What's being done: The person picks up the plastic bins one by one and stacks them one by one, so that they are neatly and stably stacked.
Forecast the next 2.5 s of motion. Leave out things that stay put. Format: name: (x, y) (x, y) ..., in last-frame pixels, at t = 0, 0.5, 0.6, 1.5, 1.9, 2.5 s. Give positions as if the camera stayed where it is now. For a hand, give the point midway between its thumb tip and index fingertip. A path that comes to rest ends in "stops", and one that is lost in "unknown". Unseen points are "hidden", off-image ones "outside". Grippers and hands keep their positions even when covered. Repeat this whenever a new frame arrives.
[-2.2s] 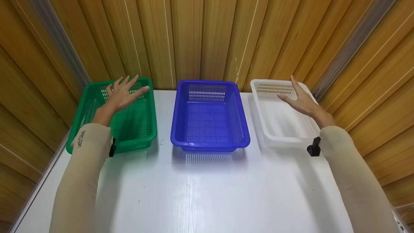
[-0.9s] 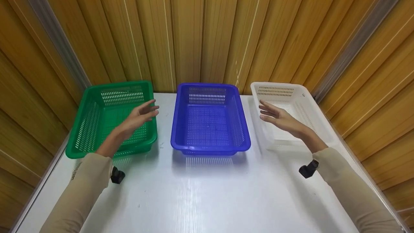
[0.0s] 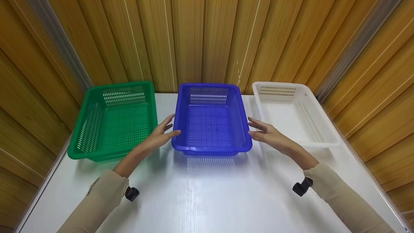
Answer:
blue plastic basket: (211, 120) (211, 120) (211, 120) (211, 120) (211, 114) (208, 105)
left hand: (179, 124) (182, 130) (182, 130) (181, 134) (181, 129) (175, 121)
right hand: (252, 127) (252, 133) (252, 133) (248, 139) (249, 133) (250, 125)

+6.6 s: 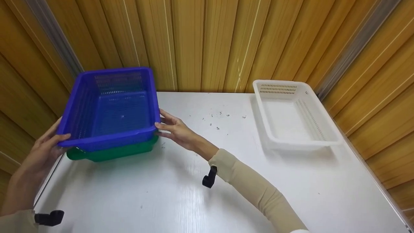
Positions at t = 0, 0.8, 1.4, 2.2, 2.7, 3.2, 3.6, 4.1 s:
blue plastic basket: (113, 109) (115, 117) (116, 119) (117, 120) (117, 120) (117, 120) (119, 116) hidden
green plastic basket: (115, 151) (115, 151) (115, 151) (115, 151) (115, 151) (122, 154) (125, 152) hidden
left hand: (69, 128) (73, 138) (78, 142) (73, 144) (80, 148) (82, 147) (82, 145) unknown
right hand: (159, 118) (158, 127) (159, 130) (161, 132) (158, 132) (159, 131) (162, 128) unknown

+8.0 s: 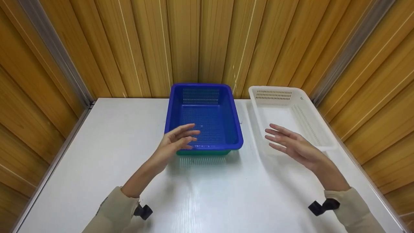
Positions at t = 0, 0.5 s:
left hand: (197, 133) (233, 153)
right hand: (276, 134) (319, 134)

